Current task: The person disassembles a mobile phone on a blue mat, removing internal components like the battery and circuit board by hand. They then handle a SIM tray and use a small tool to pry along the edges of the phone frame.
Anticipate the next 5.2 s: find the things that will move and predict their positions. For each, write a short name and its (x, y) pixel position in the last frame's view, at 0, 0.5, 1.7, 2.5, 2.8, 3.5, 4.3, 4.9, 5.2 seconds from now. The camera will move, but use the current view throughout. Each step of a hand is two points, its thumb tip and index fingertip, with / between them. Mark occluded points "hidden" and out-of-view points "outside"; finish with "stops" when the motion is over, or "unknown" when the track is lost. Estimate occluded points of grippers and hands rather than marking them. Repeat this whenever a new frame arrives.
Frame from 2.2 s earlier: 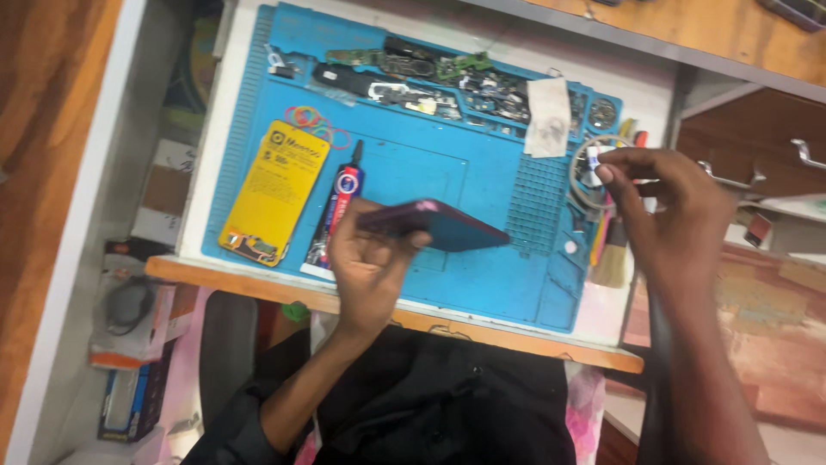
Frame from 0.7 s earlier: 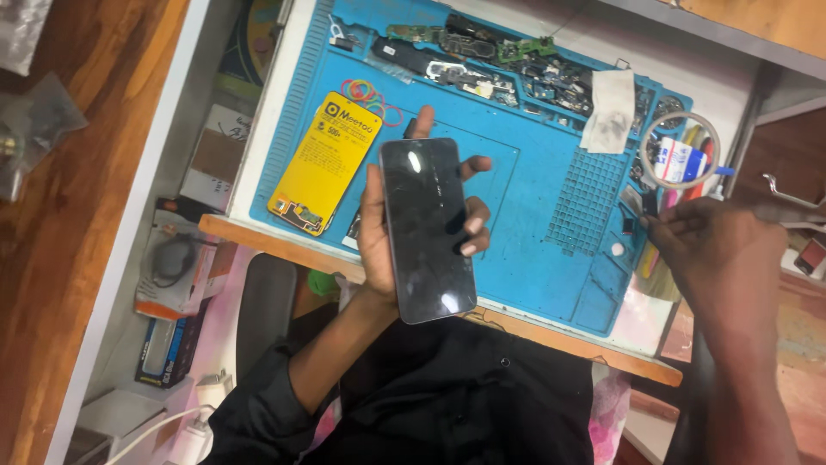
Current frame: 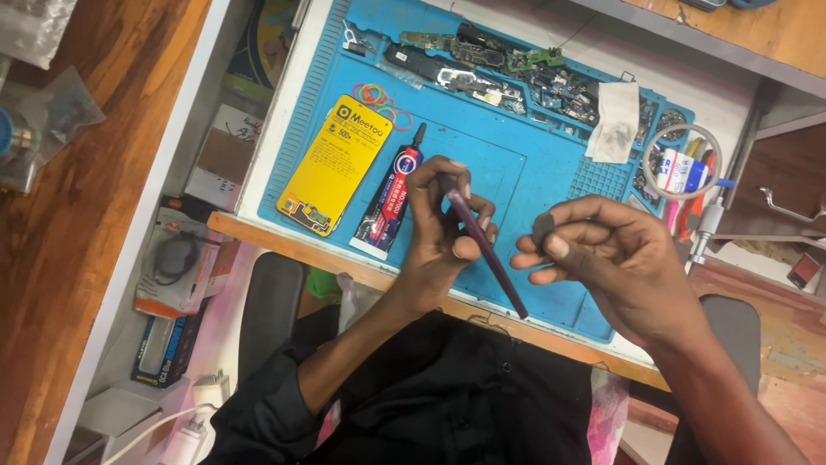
purple smartphone: (483, 248) (488, 242) (508, 245) (504, 241) (517, 246) (511, 249) (485, 230) (505, 215) (545, 179)
SIM card tray: hidden hidden hidden hidden hidden (547, 236) (575, 175) (560, 167) (560, 167)
left hand: (471, 257)/(455, 167) (488, 236)/(467, 177) (510, 247)/(491, 200) (518, 251)/(505, 212) (525, 262)/(512, 221) (518, 265)/(509, 220) (487, 234)/(455, 172) (518, 294)/(527, 288) (478, 249)/(453, 137)
right hand: (555, 243)/(548, 220) (556, 242)/(547, 223) (551, 247)/(559, 225) (539, 249)/(546, 248) (564, 229)/(578, 218) (550, 242)/(567, 231) (581, 188)/(589, 178) (553, 236)/(525, 250) (575, 214)/(591, 240)

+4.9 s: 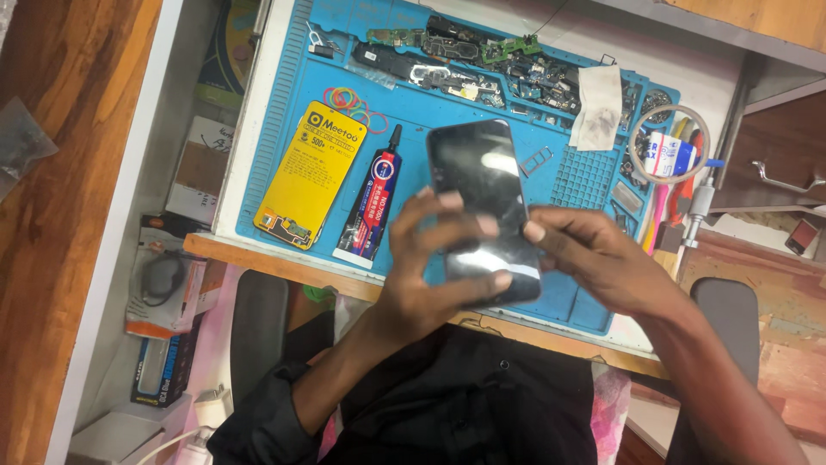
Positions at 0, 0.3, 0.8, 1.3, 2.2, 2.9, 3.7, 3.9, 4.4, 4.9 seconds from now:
purple smartphone: (483, 211) (522, 170) (429, 188) (424, 190) (422, 192) (419, 194) (422, 200) (424, 202) (415, 197) (408, 204)
small flat pry tool: hidden hidden hidden (504, 239) (504, 232) (498, 221) (504, 222) (504, 224) (502, 231) (487, 229)
left hand: (501, 292)/(509, 286) (456, 249)/(420, 135) (457, 227)/(417, 150) (467, 224)/(407, 147) (466, 220)/(396, 152) (445, 225)/(372, 157) (457, 225)/(396, 162) (455, 225)/(402, 167) (442, 220)/(385, 164) (426, 226)/(396, 187)
right hand: (535, 228)/(508, 244) (555, 205)/(574, 230) (540, 222)/(536, 188) (520, 250)/(518, 226) (509, 236)/(519, 231) (507, 237)/(513, 228) (516, 235)/(517, 208) (516, 233)/(520, 213) (507, 239)/(518, 229) (493, 238)/(503, 238)

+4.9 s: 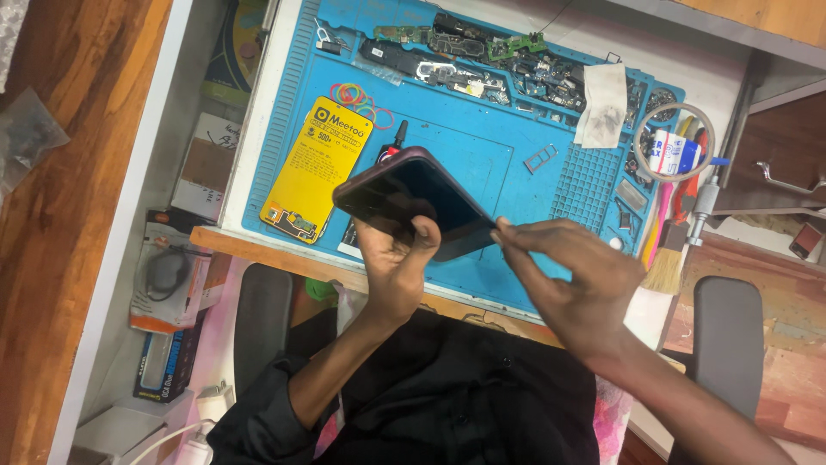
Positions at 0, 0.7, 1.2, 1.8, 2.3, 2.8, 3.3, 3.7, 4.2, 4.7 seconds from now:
purple smartphone: (416, 203) (409, 205) (406, 208) (419, 198) (435, 207) (454, 213) (442, 219) (432, 242) stops
small flat pry tool: (496, 227) (481, 244) (470, 255) (484, 243) (497, 232) (506, 216) (499, 228) (493, 237) (486, 248) (495, 252)
left hand: (434, 225)/(404, 186) (391, 221)/(390, 212) (389, 220)/(383, 215) (399, 196)/(379, 150) (417, 215)/(397, 162) (439, 228)/(431, 185) (446, 222)/(430, 189) (380, 209)/(412, 231) (387, 219)/(404, 257) (395, 220)/(407, 245)
right hand: (501, 237)/(511, 237) (483, 255)/(491, 254) (484, 268)/(487, 263) (495, 269)/(509, 259) (505, 244)/(515, 229) (514, 230)/(517, 218) (500, 230)/(510, 222) (484, 256)/(497, 249) (496, 261)/(501, 250) (507, 255)/(516, 245)

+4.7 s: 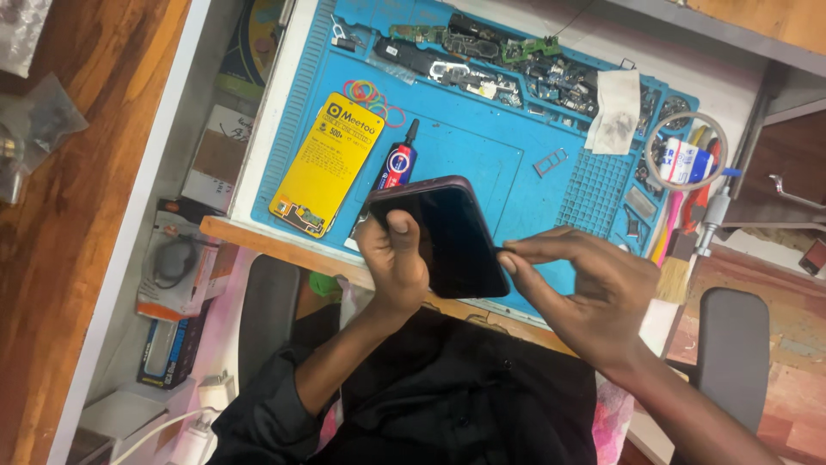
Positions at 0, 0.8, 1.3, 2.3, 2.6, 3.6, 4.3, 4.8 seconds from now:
purple smartphone: (441, 236) (495, 212) (488, 215) (472, 223) (496, 230) (516, 231) (522, 245) (526, 244)
small flat pry tool: (499, 251) (543, 216) (536, 217) (530, 237) (560, 240) (571, 233) (577, 254) (555, 255)
left hand: (401, 217)/(413, 242) (498, 183)/(499, 179) (488, 186)/(491, 186) (491, 230)/(459, 224) (509, 238)/(477, 229) (546, 247)/(481, 240) (555, 259)/(487, 239) (558, 269)/(492, 237)
right hand: (512, 254)/(521, 245) (548, 225)/(568, 212) (536, 224)/(559, 219) (546, 241)/(561, 228) (576, 245)/(588, 228) (573, 254)/(579, 243) (582, 259)/(600, 246) (561, 262)/(568, 255)

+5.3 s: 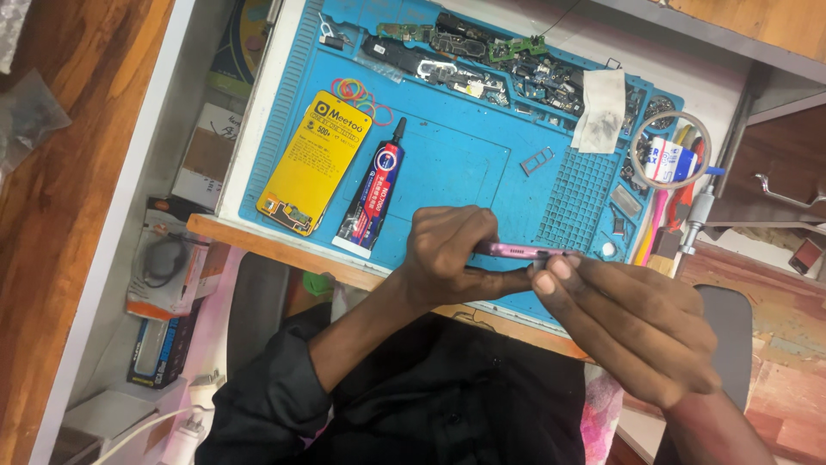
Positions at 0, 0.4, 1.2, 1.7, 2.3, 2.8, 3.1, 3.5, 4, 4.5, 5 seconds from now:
purple smartphone: (529, 252) (531, 250) (538, 241) (541, 230) (534, 231) (602, 136) (446, 183) (446, 168) (429, 161) stops
small flat pry tool: (542, 261) hidden hidden hidden hidden hidden hidden (525, 222) (523, 228) (520, 238) (522, 239)
left hand: (550, 276)/(485, 252) (556, 272)/(488, 246) (567, 260)/(507, 236) (568, 244)/(505, 226) (564, 252)/(526, 173) (534, 215)/(515, 204) (464, 159)/(471, 141) (461, 180)/(443, 144) (448, 169)/(416, 136) (451, 173)/(412, 133) (459, 178)/(413, 132)
right hand: (548, 275)/(545, 263) (560, 266)/(567, 257) (571, 258)/(575, 243) (583, 243)/(584, 235) (553, 239)/(610, 235) (634, 209)/(701, 213) (478, 273)/(530, 260) (536, 219)/(506, 204) (538, 239)/(545, 219) (526, 250)/(541, 238) (525, 255)/(542, 246)

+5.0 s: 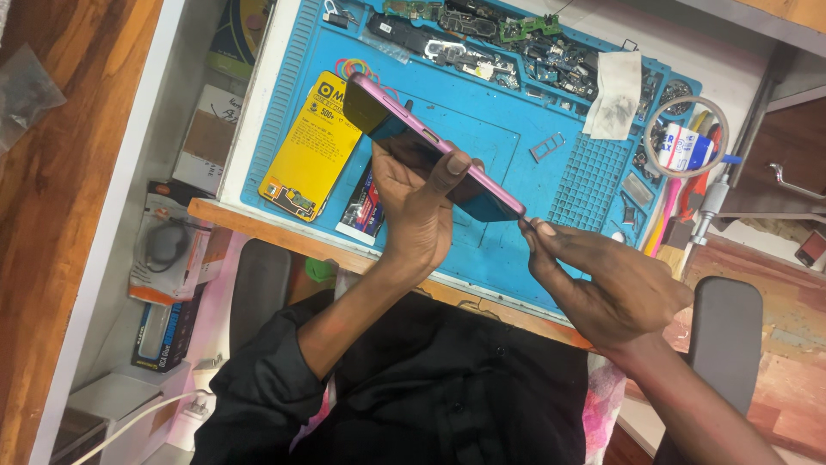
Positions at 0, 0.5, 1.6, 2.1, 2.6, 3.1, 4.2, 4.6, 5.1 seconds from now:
purple smartphone: (434, 149) (424, 164) (433, 155) (440, 151) (456, 167) (464, 174) (476, 170) (482, 164) (475, 156)
small flat pry tool: (528, 223) (523, 217) (530, 202) (529, 204) (546, 224) (536, 227) hidden hidden (532, 181)
left hand: (464, 160)/(416, 113) (462, 164)/(409, 150) (487, 195)/(371, 120) (503, 192)/(388, 75) (524, 220)/(406, 91) (536, 243)/(426, 105) (537, 205)/(435, 127) (539, 195)/(445, 117) (532, 200)/(437, 106)
right hand: (531, 240)/(549, 231) (524, 225)/(528, 224) (536, 209)/(545, 199) (539, 212)/(544, 194) (561, 226)/(574, 215) (535, 235)/(551, 221) (526, 208)/(539, 218) (523, 199)/(533, 212) (543, 193)/(550, 184)

